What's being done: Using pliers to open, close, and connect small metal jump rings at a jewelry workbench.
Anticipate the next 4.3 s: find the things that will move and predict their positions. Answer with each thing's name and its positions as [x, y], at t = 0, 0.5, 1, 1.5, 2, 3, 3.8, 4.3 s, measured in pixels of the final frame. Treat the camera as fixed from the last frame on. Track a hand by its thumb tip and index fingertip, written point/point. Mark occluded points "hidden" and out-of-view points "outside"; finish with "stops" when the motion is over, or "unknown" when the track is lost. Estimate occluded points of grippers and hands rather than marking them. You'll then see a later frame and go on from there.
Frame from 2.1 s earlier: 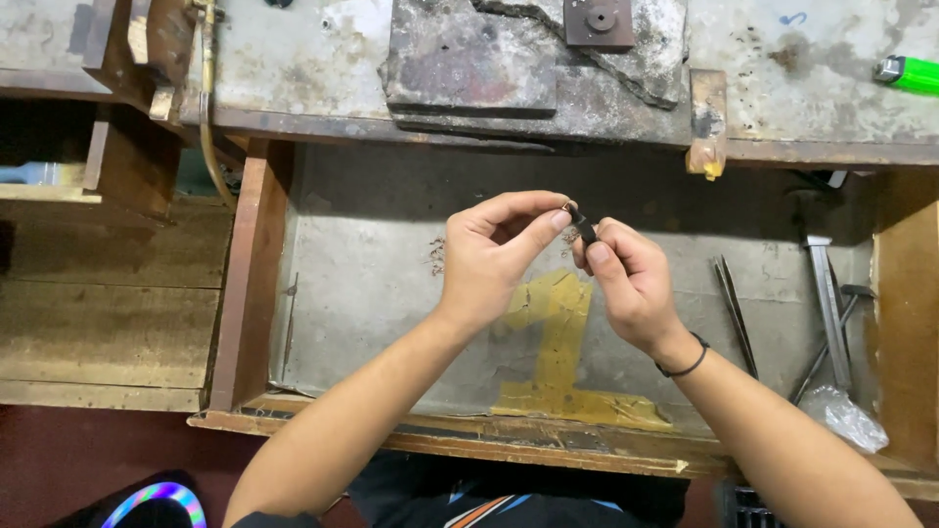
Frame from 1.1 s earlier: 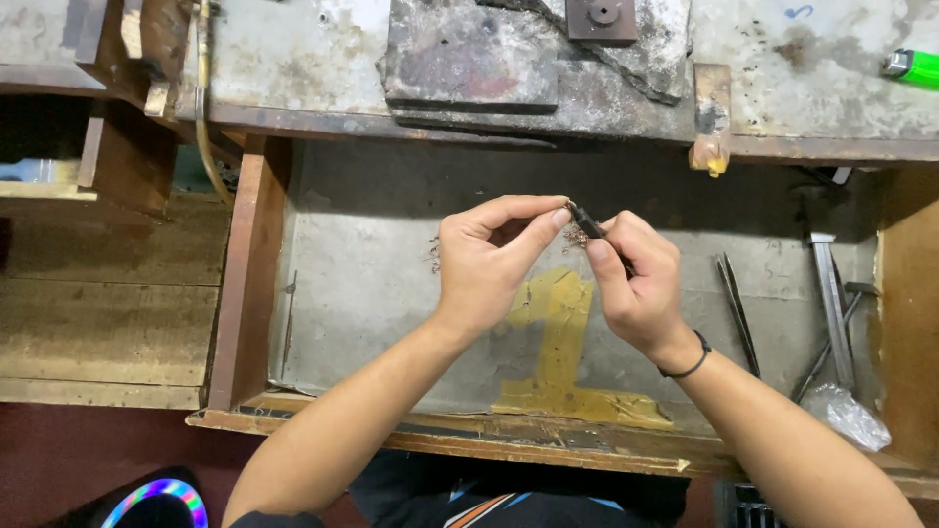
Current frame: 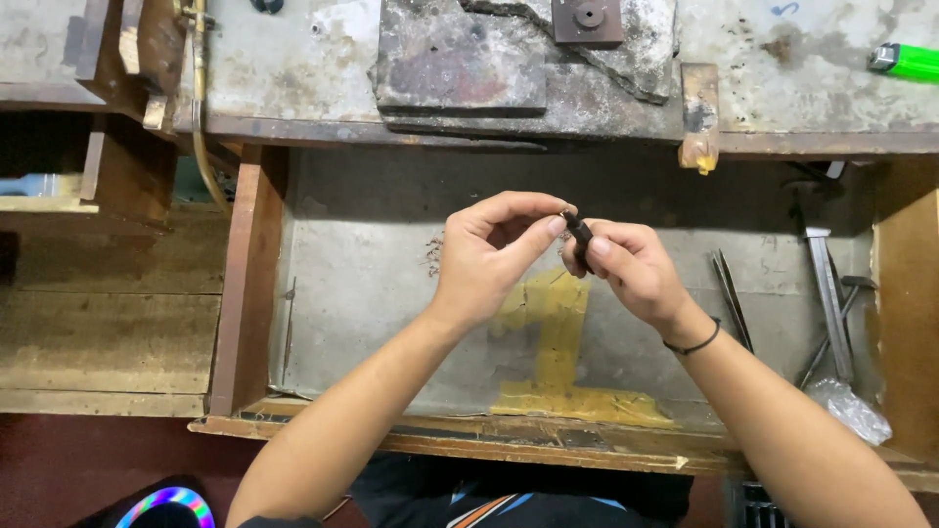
small dark pliers: [582, 236] [590, 255] [603, 286] [607, 303] [606, 306] [573, 219] stops
small metal wire link: [566, 211] [581, 233] [582, 265] [581, 281] [580, 284] [548, 201] stops
left hand: [566, 221]/[567, 201] [571, 237]/[579, 219] [579, 269]/[592, 251] [578, 288]/[591, 270] [578, 290]/[593, 272] [543, 209]/[543, 194] stops
right hand: [593, 241]/[602, 282] [599, 261]/[619, 297] [616, 284]/[649, 314] [619, 295]/[654, 317] [618, 297]/[654, 322] [583, 223]/[600, 268] [578, 225]/[596, 267] [574, 223]/[587, 262]

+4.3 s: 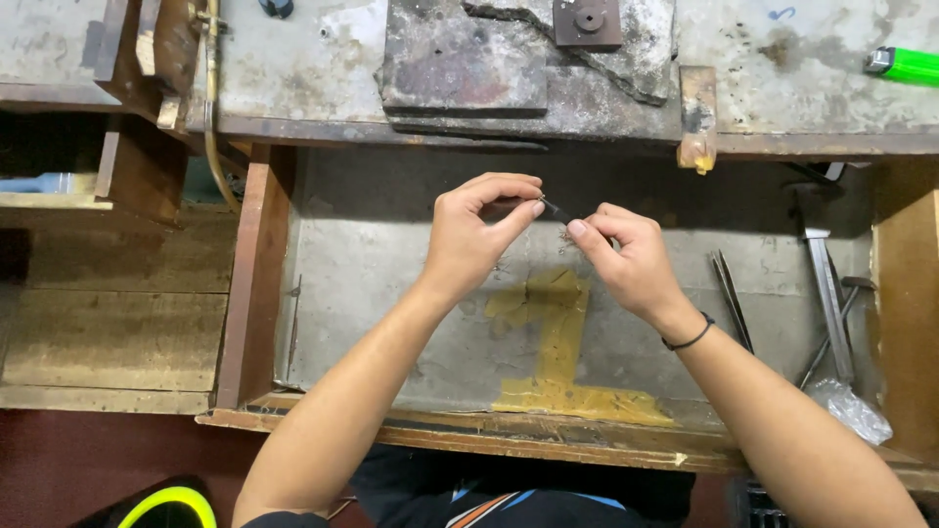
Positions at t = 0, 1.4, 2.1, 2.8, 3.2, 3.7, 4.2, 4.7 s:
small dark pliers: [568, 220] [608, 223] [582, 213] [575, 217] stops
left hand: [540, 204]/[539, 192] [489, 256]/[493, 253] [525, 205]/[527, 199] [532, 209]/[535, 202] [533, 208]/[536, 200] [536, 209]/[537, 199] [542, 207]/[537, 196] [545, 205]/[540, 194]
right hand: [574, 221]/[587, 259] [618, 227]/[640, 263] [580, 226]/[597, 244] [575, 228]/[589, 249] [573, 226]/[586, 247] stops

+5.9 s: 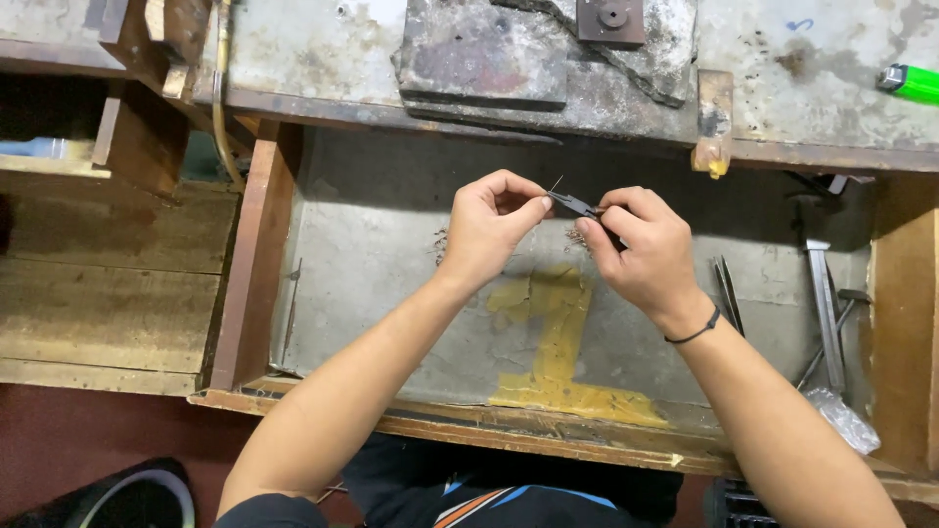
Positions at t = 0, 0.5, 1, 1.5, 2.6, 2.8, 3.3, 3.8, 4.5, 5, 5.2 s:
small dark pliers: [588, 211] [590, 210] [595, 207] [604, 201] stops
thin metal wire piece: [553, 188] [556, 188] [559, 187] [562, 184] [568, 183] [569, 183] [570, 183] stops
left hand: [549, 199]/[548, 190] [544, 200]/[547, 192] [551, 200]/[554, 194] [549, 199]/[552, 192] [555, 205]/[565, 176] [555, 204]/[563, 177] [556, 205]/[564, 176] [556, 207]/[565, 178] [557, 207]/[564, 179] [571, 213]/[570, 180] [574, 214]/[573, 179]
right hand: [584, 216]/[601, 237] [582, 214]/[599, 236] [592, 212]/[604, 235] [601, 209]/[610, 233] [597, 207]/[612, 231] [596, 208]/[616, 229] [597, 210]/[613, 230] stops

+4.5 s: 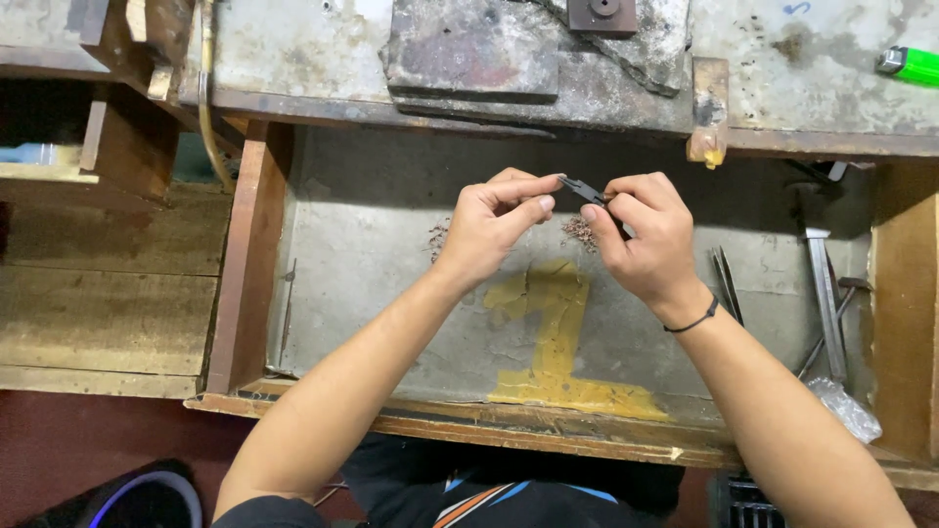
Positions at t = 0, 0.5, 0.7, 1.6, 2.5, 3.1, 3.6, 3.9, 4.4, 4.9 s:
small dark pliers: [597, 198] [602, 195] [603, 194] [626, 187] [620, 198] [620, 199] [620, 200] [618, 199] [615, 200] [599, 207]
thin metal wire piece: [563, 177] [565, 176] [569, 175] hidden [574, 206] stops
left hand: [550, 202]/[556, 173] [564, 207]/[563, 174] [567, 208]/[565, 172] [564, 230]/[568, 159] [570, 209]/[572, 187] [568, 211]/[571, 192] [568, 209]/[574, 188] [572, 212]/[573, 190] [572, 212]/[571, 191] [571, 210]/[565, 192]
right hand: [590, 202]/[606, 224] [592, 198]/[610, 221] [597, 199]/[613, 226] [586, 205]/[591, 205] [577, 214]/[580, 210] [576, 215]/[577, 209] [573, 214]/[577, 208] [574, 214]/[575, 210] [567, 216]/[571, 210] [572, 225]/[574, 222]

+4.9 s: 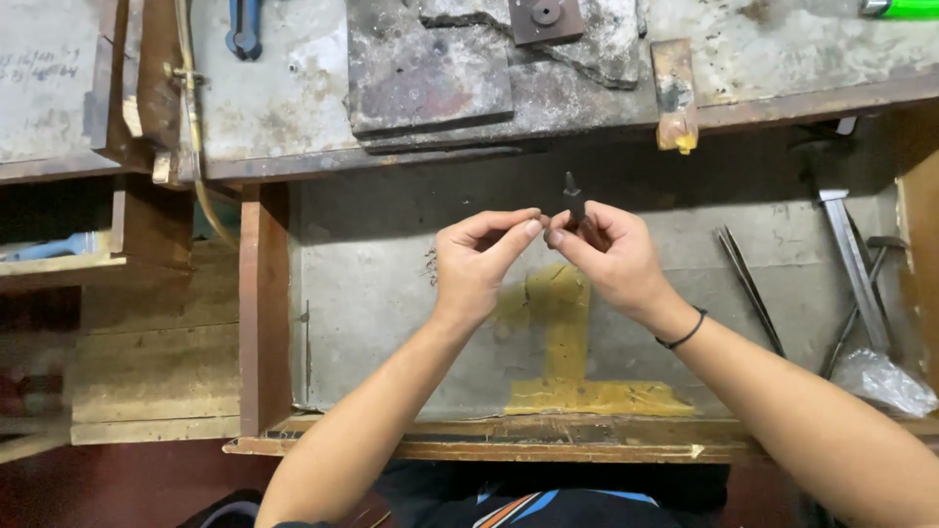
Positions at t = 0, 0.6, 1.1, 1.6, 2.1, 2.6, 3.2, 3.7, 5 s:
small dark pliers: [578, 214] [565, 224] [567, 223] [568, 227] [566, 235] [553, 242] [561, 244] [557, 232] [564, 242]
left hand: [544, 225]/[536, 207] [535, 223]/[529, 204] [535, 224]/[529, 205] [532, 229]/[525, 210] [532, 227]/[526, 209] [533, 229]/[535, 212] [532, 226]/[533, 209] [525, 224]/[519, 206] [532, 232]/[529, 217]
right hand: [554, 236]/[556, 232] [566, 226]/[582, 254] [561, 226]/[581, 251] [563, 230]/[581, 254] [573, 235]/[582, 268] [565, 242]/[572, 282] [577, 238]/[580, 281] [567, 232]/[563, 268] [572, 239]/[585, 283]

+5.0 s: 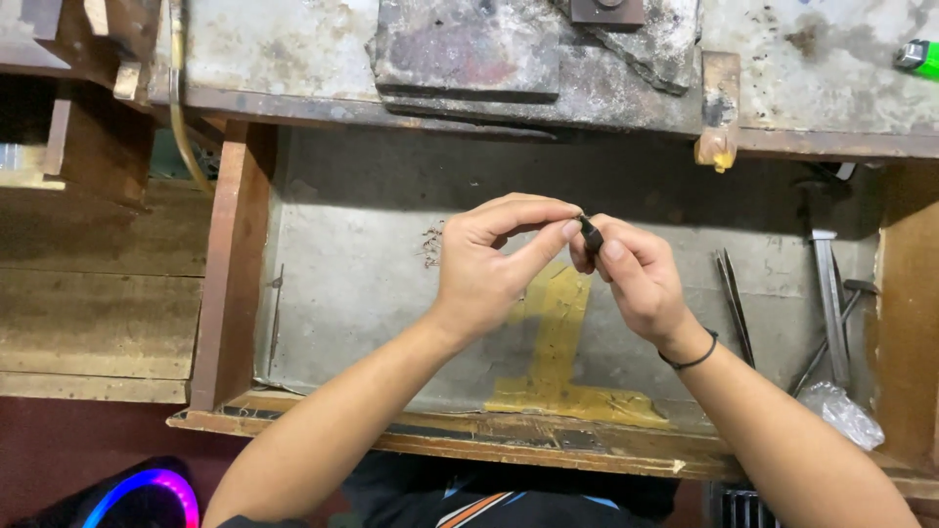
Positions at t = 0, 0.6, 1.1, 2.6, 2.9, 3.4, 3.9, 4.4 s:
small dark pliers: [593, 241] [590, 237] [589, 233] [598, 288] [601, 297] [605, 309] [610, 310] [602, 294]
thin metal wire piece: [580, 219] [578, 215] [573, 209] [580, 267] [581, 276] [585, 287] [588, 292] [583, 272]
left hand: [573, 225]/[574, 209] [572, 222]/[579, 204] [568, 220]/[569, 198] [578, 272]/[594, 253] [578, 284]/[595, 265] [579, 296]/[596, 274] [581, 299]/[598, 274] [580, 277]/[594, 255]
right hand: [604, 239]/[606, 286] [599, 240]/[601, 280] [596, 246]/[597, 281] [606, 297]/[601, 329] [607, 304]/[613, 338] [615, 309]/[625, 342] [621, 304]/[636, 327] [615, 291]/[621, 312]

